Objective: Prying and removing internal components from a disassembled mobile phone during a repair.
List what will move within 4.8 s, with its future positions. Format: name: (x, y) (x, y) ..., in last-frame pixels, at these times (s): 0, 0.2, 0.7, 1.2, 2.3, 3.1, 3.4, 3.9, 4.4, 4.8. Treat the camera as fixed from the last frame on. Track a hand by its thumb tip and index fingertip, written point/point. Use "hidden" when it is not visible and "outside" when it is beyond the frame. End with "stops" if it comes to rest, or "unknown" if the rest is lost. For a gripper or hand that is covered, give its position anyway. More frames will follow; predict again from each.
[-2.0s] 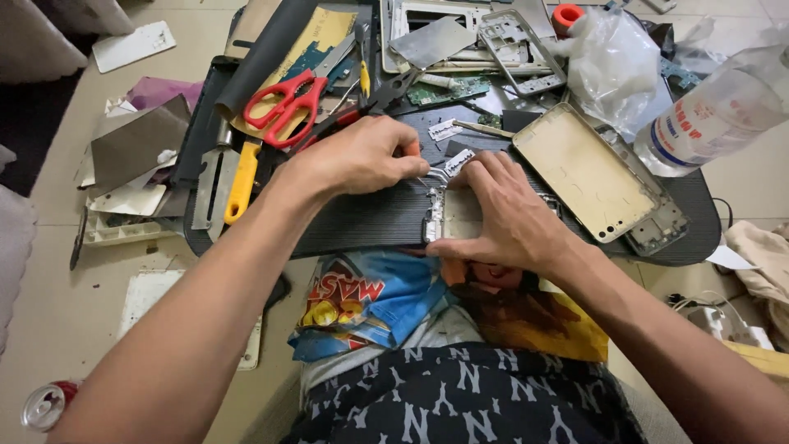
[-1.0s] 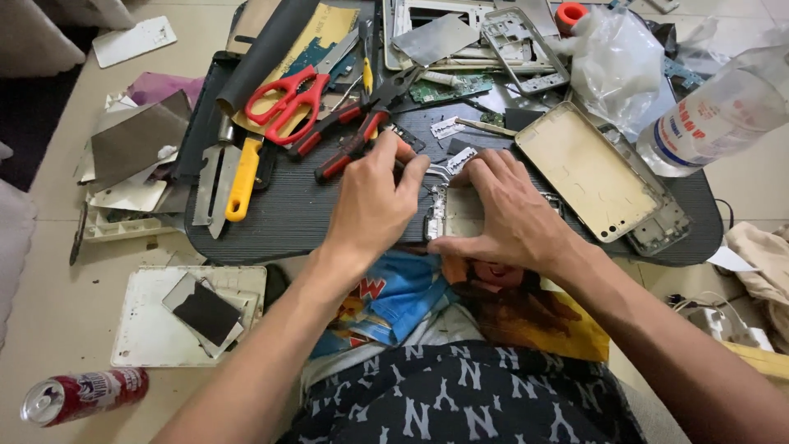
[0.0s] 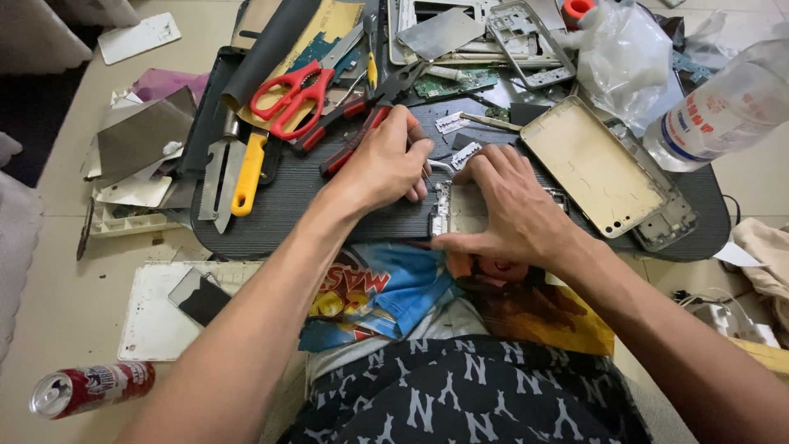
left hand: (430, 146)/(427, 148) (428, 148)/(426, 148) (419, 146)/(416, 148) (426, 146)/(425, 145) (424, 140)/(419, 141) (432, 142)/(426, 137) (428, 141)/(423, 141) (423, 138)/(423, 138) (427, 141)/(425, 131) (428, 142)/(430, 136)

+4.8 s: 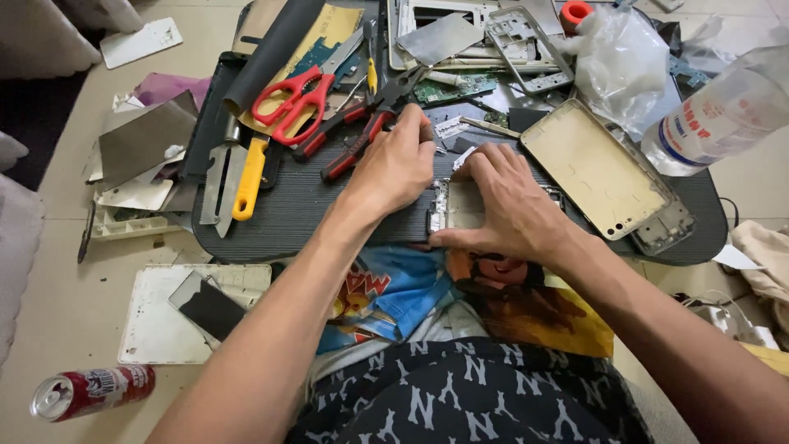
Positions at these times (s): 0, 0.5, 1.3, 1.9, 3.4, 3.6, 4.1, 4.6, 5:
silver phone mid-frame: (496, 208) (492, 209) (523, 203) (533, 213) (514, 219) (512, 219) (511, 214) (500, 220) (499, 212)
left hand: (427, 144)/(429, 138) (417, 146)/(412, 144) (404, 150)/(399, 137) (456, 167)/(443, 158) (451, 143)/(450, 124) (444, 148)/(457, 137) (441, 126)/(446, 121) (438, 144)/(426, 111) (444, 124)/(447, 113)
right hand: (428, 244)/(458, 178) (424, 245)/(454, 178) (445, 221)/(487, 161) (516, 177)/(533, 171) (503, 169)/(514, 174) (503, 168)/(513, 174) (503, 161)/(510, 166) (497, 161)/(492, 168) (512, 163)/(504, 154)

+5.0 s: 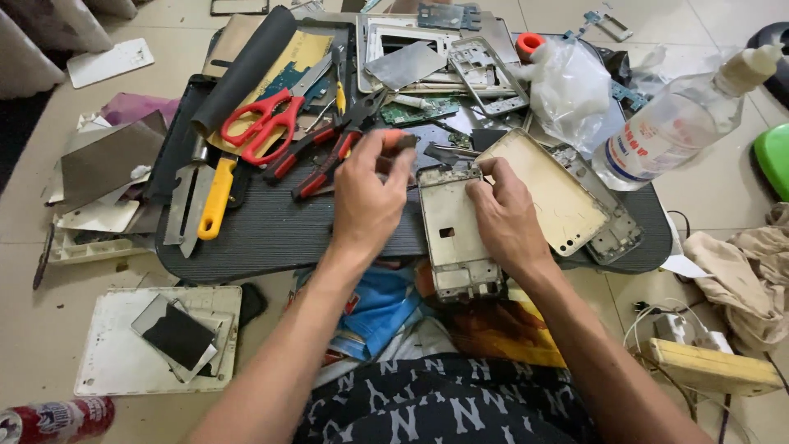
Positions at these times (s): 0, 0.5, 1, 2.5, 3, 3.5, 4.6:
small dark sandpaper scrap: (406, 143) (414, 157) (428, 167) (431, 168) (431, 169) (426, 174) (424, 180)
left hand: (406, 150)/(409, 139) (415, 168)/(417, 166) (427, 175)/(426, 176) (429, 175)/(429, 173) (428, 174)/(429, 175) (424, 182)/(426, 186) (415, 184)/(416, 190)
right hand: (470, 187)/(463, 178) (449, 188)/(444, 199) (451, 190)/(447, 205) (447, 193)/(446, 209) (448, 191)/(444, 207) (446, 197)/(441, 210) (444, 197)/(440, 209)

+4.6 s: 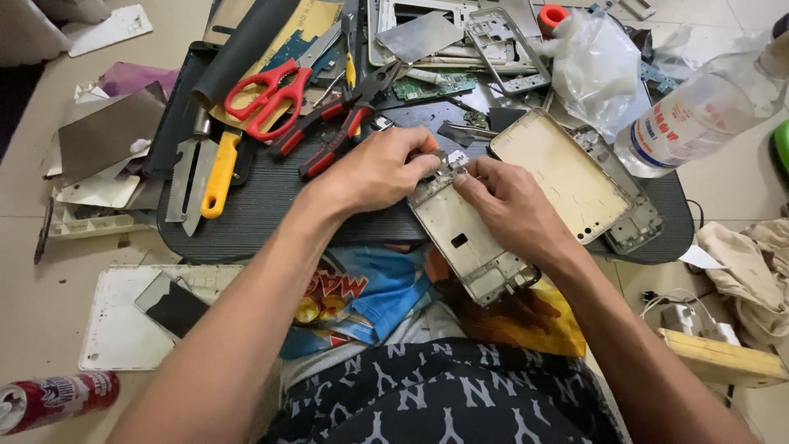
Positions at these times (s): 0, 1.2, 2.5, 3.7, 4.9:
silver phone mid-frame: (475, 231) (482, 205) (473, 177) (472, 176) (481, 182)
curved metal tweezers: (359, 150) (359, 150) (359, 150) (359, 150) (392, 110)
small dark sandpaper scrap: (440, 158) (413, 169) (408, 168) hidden hidden
left hand: (431, 162)/(431, 168) (400, 179)/(407, 180) (403, 169)/(410, 172) (388, 167)/(382, 164) (379, 122)/(381, 109)
right hand: (462, 177)/(456, 189) (425, 218)/(451, 169) (416, 199)/(444, 146) (415, 195)/(443, 149) (417, 205)/(459, 138)

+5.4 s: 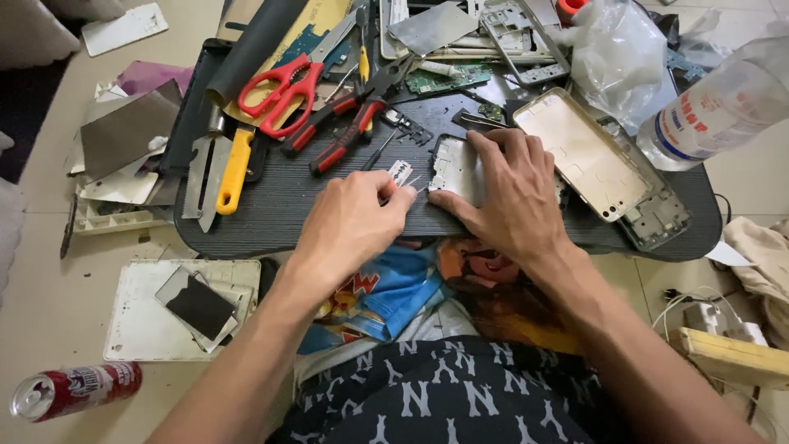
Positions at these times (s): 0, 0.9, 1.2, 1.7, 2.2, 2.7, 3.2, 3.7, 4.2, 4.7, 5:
left hand: (403, 192)/(390, 216) (410, 189)/(393, 216) (411, 188)/(392, 216) (409, 190)/(392, 214) (418, 198)/(399, 212) (419, 201)/(401, 190) (412, 193)/(397, 214) (416, 195)/(399, 217) (416, 201)/(398, 217) (410, 206)/(396, 225) (407, 204)/(395, 222)

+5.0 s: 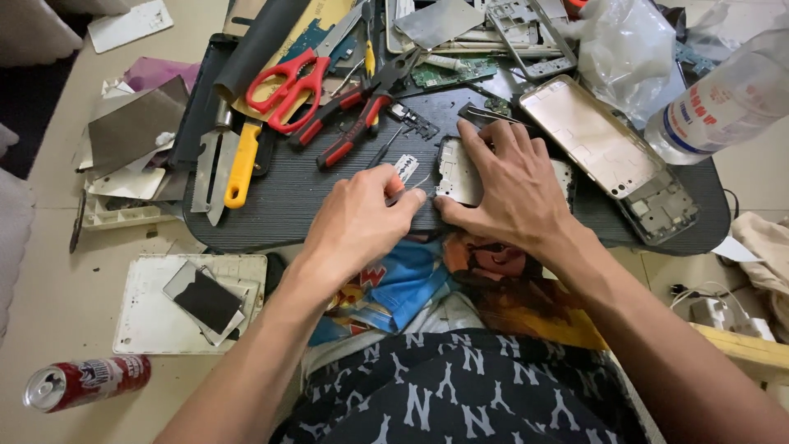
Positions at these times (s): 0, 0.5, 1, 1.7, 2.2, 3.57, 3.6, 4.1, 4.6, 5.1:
silver phone mid-frame: (504, 180) (505, 180) (506, 180) (507, 179) (509, 178) (510, 178) (511, 178) (511, 166) (493, 185) (494, 197)
curved metal tweezers: (408, 190) (411, 189) (416, 188) (417, 184) (419, 184) hidden hidden (416, 175) hidden hidden
left hand: (413, 197)/(400, 214) (414, 194)/(401, 213) (415, 195)/(403, 214) (417, 197)/(403, 219) (415, 199)/(403, 219) (422, 186)/(401, 188) (423, 186)/(401, 188) (422, 181)/(409, 207) (414, 178)/(399, 201) (418, 179)/(405, 199)
right hand: (438, 200)/(463, 124) (435, 200)/(462, 123) (435, 199)/(462, 128) (435, 199)/(460, 122) (438, 197)/(461, 120) (442, 199)/(462, 123) (442, 199)/(462, 123) (446, 185)/(469, 116) (470, 190)/(459, 182) (473, 205)/(442, 184)

